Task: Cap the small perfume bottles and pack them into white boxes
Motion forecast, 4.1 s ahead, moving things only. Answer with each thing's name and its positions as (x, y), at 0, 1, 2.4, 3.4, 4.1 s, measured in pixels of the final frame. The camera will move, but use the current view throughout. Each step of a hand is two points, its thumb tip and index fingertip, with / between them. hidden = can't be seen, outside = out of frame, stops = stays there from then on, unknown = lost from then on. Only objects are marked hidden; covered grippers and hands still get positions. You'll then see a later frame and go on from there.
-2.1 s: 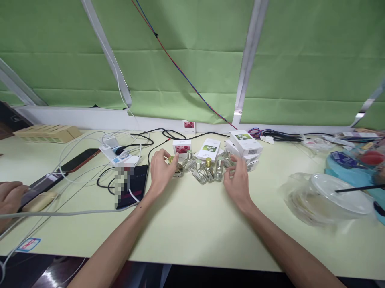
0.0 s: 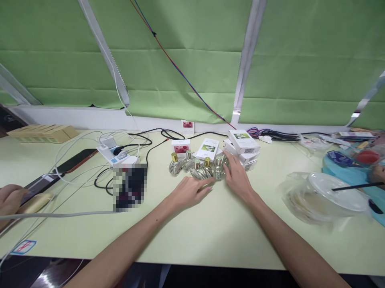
white box with green flower picture: (244, 142) (244, 142) (243, 142) (240, 140) (234, 143)
silver-capped glass perfume bottle: (226, 166) (226, 176) (215, 186) (213, 184) (221, 187)
left hand: (211, 188)/(216, 182) (213, 189)/(214, 182) (213, 190)/(207, 188) (211, 186)/(208, 180) (216, 187)/(216, 182)
right hand: (227, 165)/(223, 151) (229, 167)/(226, 160) (239, 151)/(249, 139) (241, 152)/(248, 143) (237, 154)/(243, 146)

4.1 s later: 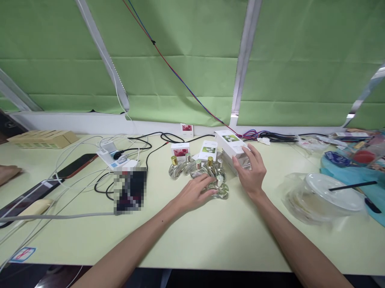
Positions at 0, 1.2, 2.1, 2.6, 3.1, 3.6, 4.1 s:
white box with green flower picture: (232, 146) (231, 146) (228, 146) (224, 147) (219, 151) (193, 168) (191, 178)
left hand: (216, 190)/(216, 184) (221, 188)/(224, 177) (212, 190)/(208, 188) (212, 189)/(207, 187) (207, 181)/(204, 175) (175, 162)/(176, 157) (181, 159)/(181, 164)
right hand: (235, 156)/(241, 148) (235, 157)/(241, 148) (236, 158)/(241, 148) (235, 160)/(238, 150) (231, 167)/(234, 154) (206, 189)/(211, 171) (219, 176)/(222, 162)

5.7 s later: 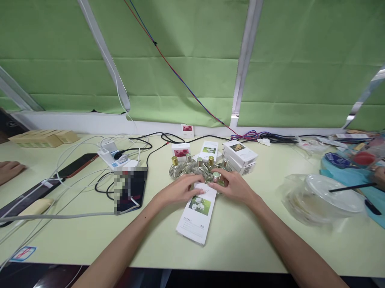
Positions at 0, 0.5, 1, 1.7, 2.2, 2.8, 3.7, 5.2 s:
white box with green flower picture: (197, 212) (197, 208) (191, 206) (187, 202) (189, 200) (189, 201) (188, 200) (193, 197)
left hand: (204, 190)/(205, 189) (201, 188)/(203, 186) (194, 191)/(197, 189) (205, 193)/(195, 189) (200, 201)/(199, 191) (202, 207)/(199, 192) (202, 207)/(201, 191) (209, 198)/(202, 183)
right hand: (211, 184)/(211, 173) (211, 182)/(210, 173) (211, 183)/(211, 173) (213, 185)/(210, 168) (213, 184)/(210, 168) (213, 183)/(210, 168) (214, 181)/(212, 169) (212, 174)/(219, 172)

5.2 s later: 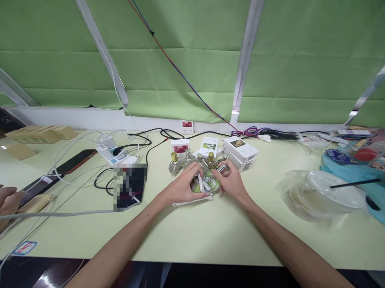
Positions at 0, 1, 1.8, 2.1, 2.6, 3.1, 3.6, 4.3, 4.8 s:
white box with green flower picture: (192, 193) (197, 190) (201, 185) (202, 184) stops
silver-capped glass perfume bottle: (214, 180) (213, 176) (217, 173) stops
left hand: (208, 194)/(201, 179) (211, 188)/(201, 177) (217, 186)/(209, 178) (219, 186)/(212, 178) (218, 187)/(212, 177) (212, 196)/(208, 178) (209, 192)/(205, 175) stops
right hand: (212, 170)/(219, 168) (212, 168)/(220, 169) (219, 167)/(224, 162) (221, 165)/(225, 161) (223, 165)/(229, 161) (223, 165)/(229, 161) (222, 165)/(228, 163) (222, 164)/(228, 164) (219, 165)/(226, 165)

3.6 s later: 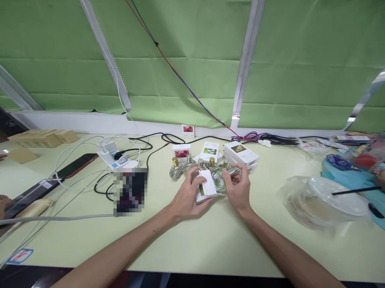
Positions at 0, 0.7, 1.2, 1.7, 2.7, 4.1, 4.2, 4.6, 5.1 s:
right hand: (224, 170)/(230, 168) (223, 170)/(229, 169) (221, 171)/(227, 170) (220, 171)/(226, 171) (218, 172)/(224, 173) (227, 168)/(222, 173) stops

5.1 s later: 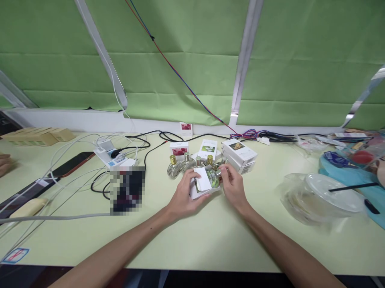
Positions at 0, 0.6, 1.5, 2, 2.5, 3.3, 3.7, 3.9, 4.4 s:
right hand: (222, 167)/(218, 172) (221, 167)/(217, 174) (219, 168)/(217, 176) (219, 169)/(216, 176) (218, 169)/(216, 177) (216, 169)/(215, 178) stops

